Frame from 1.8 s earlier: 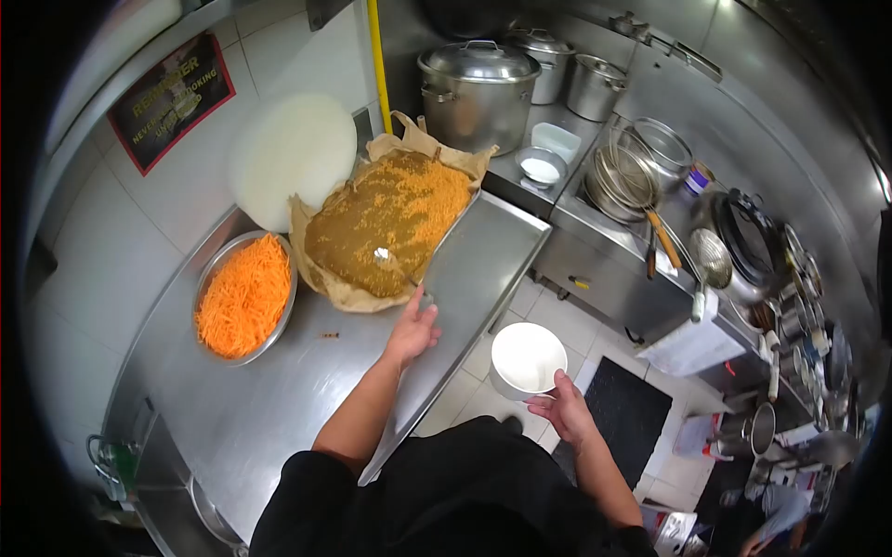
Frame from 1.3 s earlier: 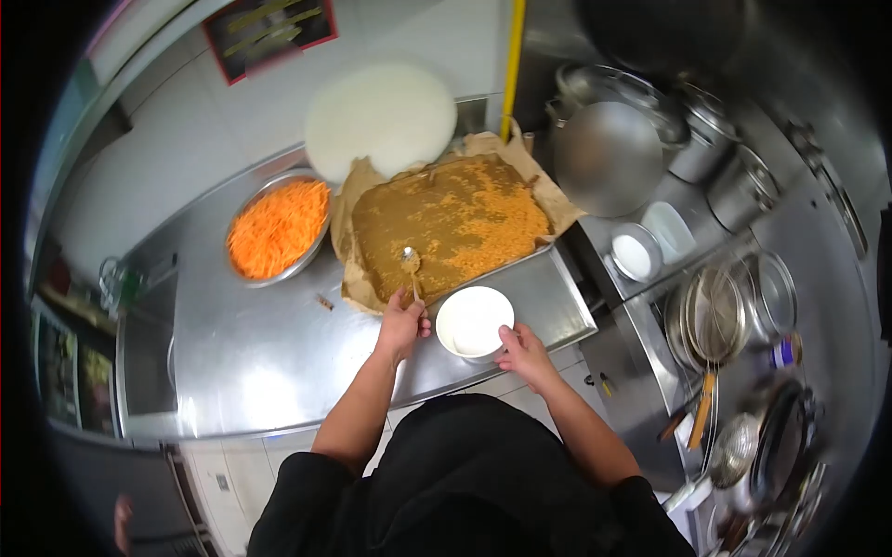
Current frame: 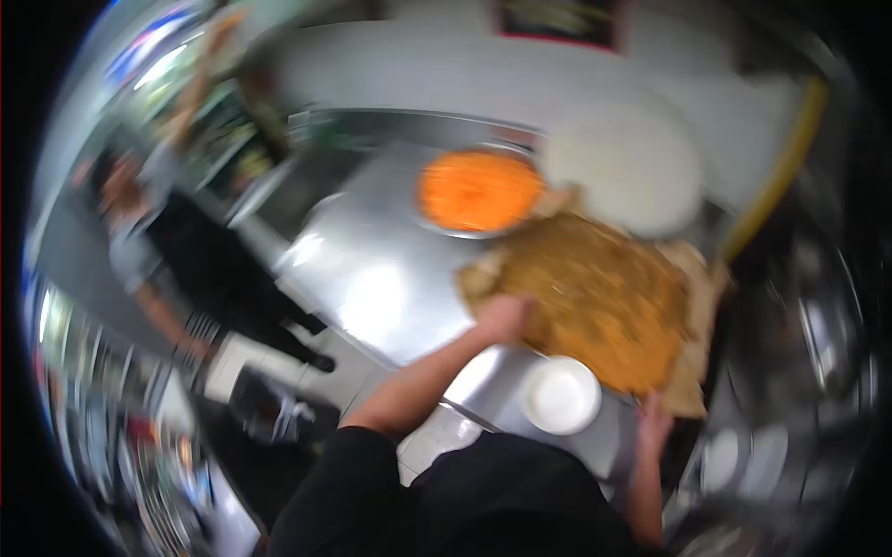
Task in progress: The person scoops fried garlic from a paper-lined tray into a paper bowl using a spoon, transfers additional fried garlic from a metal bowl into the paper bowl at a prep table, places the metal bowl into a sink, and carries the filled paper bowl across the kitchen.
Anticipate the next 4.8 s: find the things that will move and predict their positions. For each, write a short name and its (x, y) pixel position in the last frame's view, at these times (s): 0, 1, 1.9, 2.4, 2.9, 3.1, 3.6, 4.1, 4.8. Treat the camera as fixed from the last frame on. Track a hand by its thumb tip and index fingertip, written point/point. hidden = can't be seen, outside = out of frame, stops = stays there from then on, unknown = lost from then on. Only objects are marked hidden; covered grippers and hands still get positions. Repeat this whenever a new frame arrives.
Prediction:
metal spoon: (546, 297) (637, 279) (648, 310) (642, 327) (649, 315) (647, 325) (630, 304) (616, 291) (602, 294)
left hand: (529, 313)/(528, 307) (623, 283)/(629, 277) (628, 312)/(640, 309) (616, 322)/(629, 322) (626, 317)/(639, 311) (627, 327)/(640, 322) (608, 304)/(617, 301) (596, 295)/(603, 289) (576, 298)/(588, 288)
right hand: (655, 394)/(653, 394) (636, 406)/(659, 400) (639, 405)/(666, 396) (705, 350)/(709, 352) (702, 336)/(704, 345) (710, 338)/(709, 347) (695, 335)/(697, 345) (695, 391)/(694, 399) (623, 430)/(628, 428)

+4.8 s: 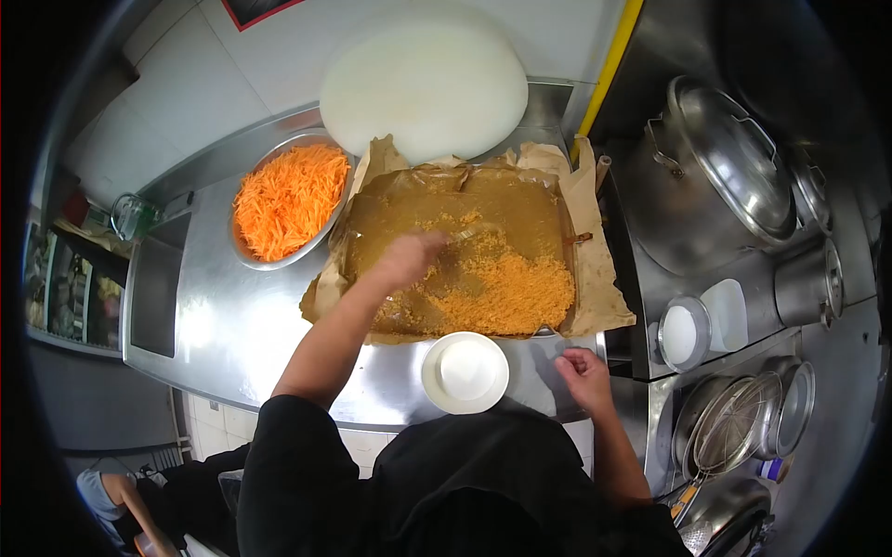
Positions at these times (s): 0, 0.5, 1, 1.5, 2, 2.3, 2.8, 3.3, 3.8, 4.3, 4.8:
white paper bowl: (464, 372) (464, 372) (464, 372) (464, 372) (487, 377) (514, 372) (527, 316) (579, 367) (543, 349) (545, 346) (539, 359)
metal spoon: (461, 235) (456, 263) (469, 278) (448, 292) (481, 301) (493, 284) (501, 303) (444, 324) (482, 279) (465, 253) (494, 277)
left hand: (433, 257)/(441, 240) (424, 282)/(434, 267) (438, 291)/(451, 278) (416, 297)/(429, 284) (462, 306)/(469, 296) (465, 286)/(473, 281) (450, 320)/(466, 309) (419, 339)/(424, 328) (451, 288)/(461, 279) (438, 274)/(439, 267) (470, 285)/(480, 277)
right hand: (558, 361)/(563, 354) (553, 364)/(562, 354) (552, 366)/(562, 356) (532, 383)/(555, 355) (495, 425)/(515, 404) (513, 424)/(544, 406) (524, 367)/(556, 354) (568, 419)/(599, 412) (536, 400)/(570, 391) (537, 398)/(572, 387) (531, 409)/(565, 401)

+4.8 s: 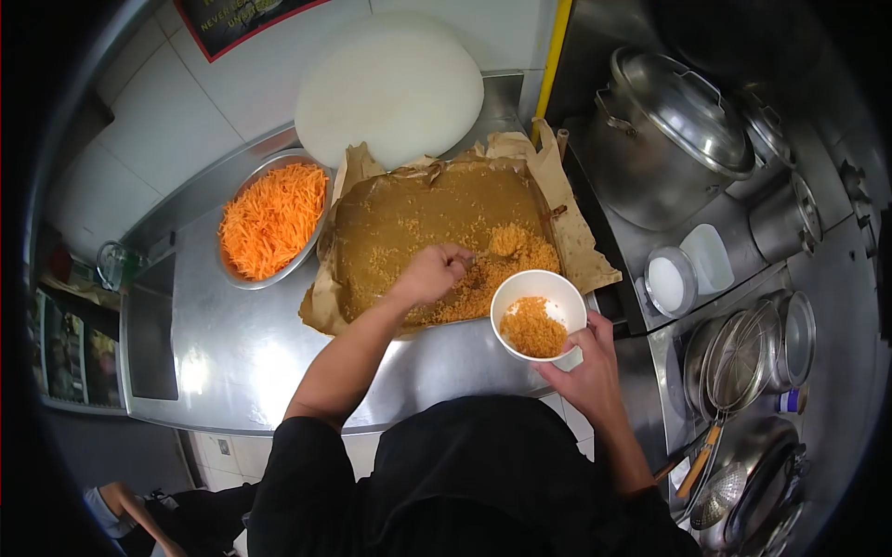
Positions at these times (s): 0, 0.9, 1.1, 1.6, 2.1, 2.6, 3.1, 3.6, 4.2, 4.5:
white paper bowl: (538, 316) (549, 345) (544, 331) (524, 323) stops
metal spoon: (481, 253) (490, 233) (491, 262) (474, 250) (459, 244) (489, 273) (475, 251) (494, 309) (496, 222) (504, 232)
left hand: (459, 263)/(467, 256) (460, 245)/(472, 236) (473, 270)/(481, 263) (449, 254)/(456, 248) (426, 264)/(432, 253) (472, 280)/(479, 275) (450, 262)/(458, 252) (462, 318)/(474, 306) (460, 243)/(467, 232) (481, 245)/(495, 233)
right hand: (541, 364)/(572, 349) (552, 387)/(578, 373) (544, 373)/(569, 360) (525, 365)/(551, 352) (523, 373)/(549, 344) (524, 377)/(550, 340) (572, 280)/(570, 288) (570, 304)/(561, 321) (572, 261)/(573, 260) (563, 259)/(566, 258)

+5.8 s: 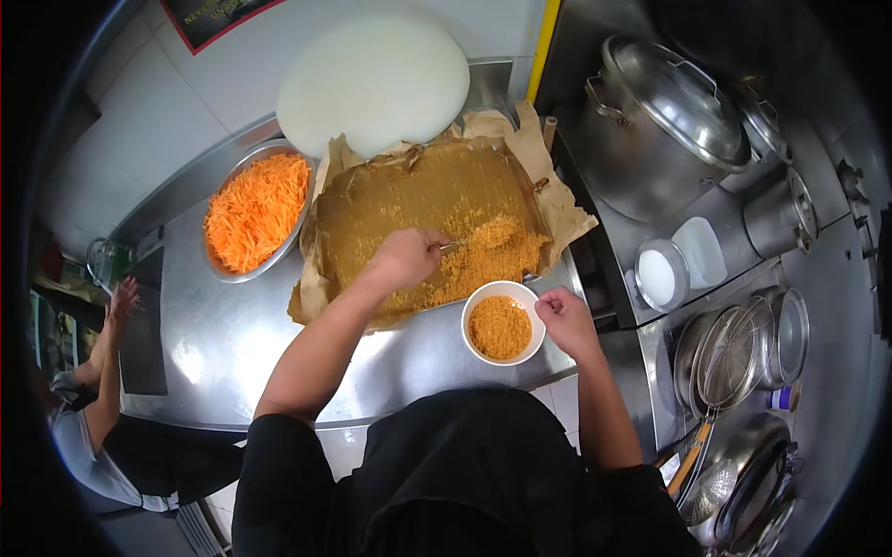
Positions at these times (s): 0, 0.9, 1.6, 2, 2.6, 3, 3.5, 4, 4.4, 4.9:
metal spoon: (461, 244) (469, 275) (462, 269) (462, 214) (478, 257) (464, 242) (463, 302) (434, 282) (474, 269) (467, 286)
left hand: (434, 251)/(442, 243) (446, 284)/(454, 274) (438, 278)/(444, 270) (428, 238)/(432, 229) (462, 265)/(471, 257) (434, 253)/(444, 244) (433, 316)/(441, 309) (409, 296)/(413, 287) (450, 274)/(459, 268) (436, 294)/(438, 289)
right hand: (537, 305)/(541, 303) (538, 260)/(539, 269) (555, 270)/(547, 287) (548, 256)/(549, 260) (543, 255)/(540, 255) stops

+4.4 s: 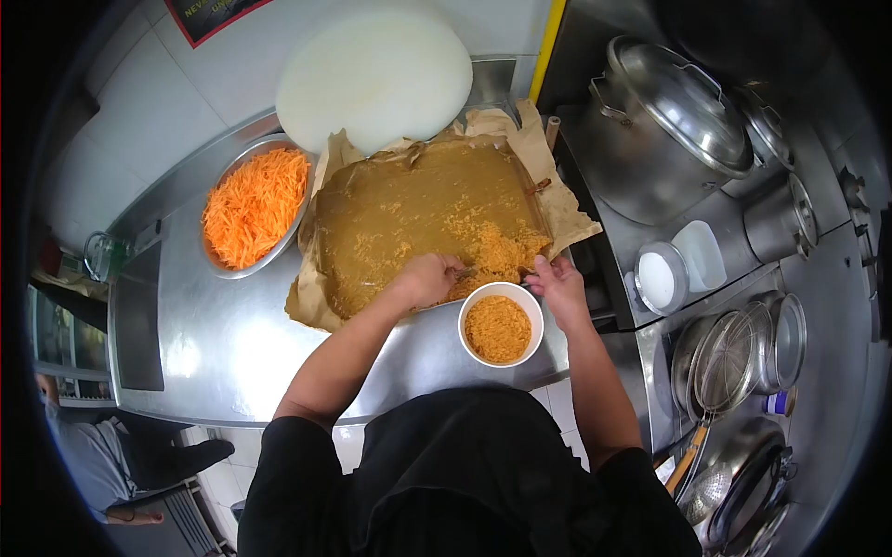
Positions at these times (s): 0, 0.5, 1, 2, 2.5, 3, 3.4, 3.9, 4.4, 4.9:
metal spoon: (474, 269) (467, 287) (444, 222) (507, 219) (499, 241) (474, 252) (487, 263) (348, 261) (340, 281) (326, 301)
left hand: (450, 273)/(459, 268) (435, 295)/(438, 290) (422, 243)/(426, 233) (475, 237)/(485, 230) (468, 248)/(481, 239) (453, 259)/(465, 250) (452, 270)/(465, 261) (329, 294)/(330, 286) (328, 318)/(326, 310) (331, 341)/(326, 328)
right hand: (538, 257)/(539, 257) (541, 258)/(542, 255) (549, 261)/(543, 260) (563, 243)/(558, 247) (571, 241)/(563, 235) (563, 241)/(554, 242) (570, 240)/(560, 246) (546, 261)/(547, 269) (539, 309)/(545, 293) (534, 364)/(537, 335)

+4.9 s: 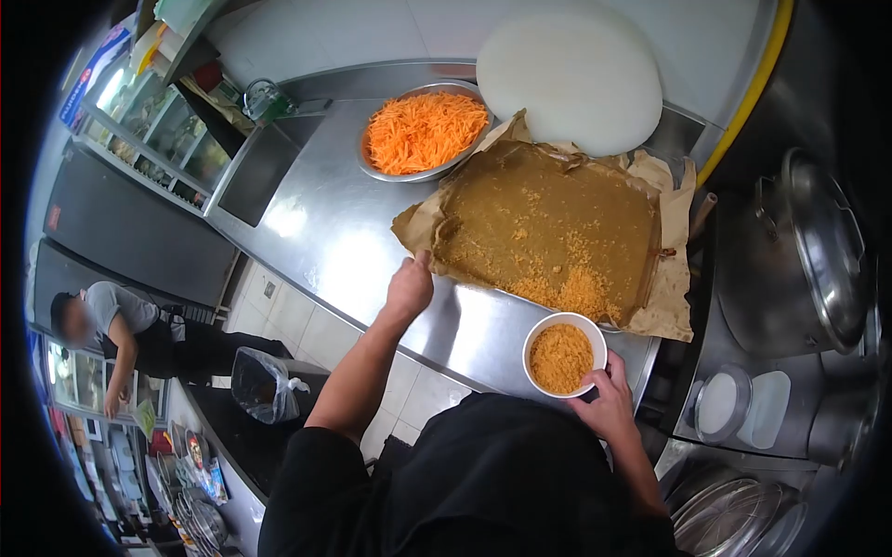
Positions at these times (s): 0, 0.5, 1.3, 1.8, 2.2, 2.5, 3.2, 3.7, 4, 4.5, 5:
metal spoon: (439, 238) (499, 276) (506, 274) (504, 268) (478, 281) (484, 259) (540, 302) (547, 280) (551, 313) (549, 344) (548, 350)
left hand: (422, 271)/(425, 259) (476, 313)/(480, 291) (485, 312)/(489, 283) (478, 303)/(485, 282) (444, 295)/(453, 290) (442, 264)/(451, 258) (513, 305)/(521, 303) (521, 282)/(524, 279) (518, 319)/(524, 312) (508, 353)/(518, 346) (508, 352)/(512, 350)
right hand: (569, 400)/(588, 376) (594, 402)/(627, 368) (616, 343)/(622, 335) (618, 349)/(620, 336) (614, 351)/(619, 336) (611, 352)/(619, 336) (607, 354)/(618, 335) (609, 354)/(619, 336) (611, 353)/(620, 336) (637, 346)/(619, 337) (605, 356)/(618, 337)

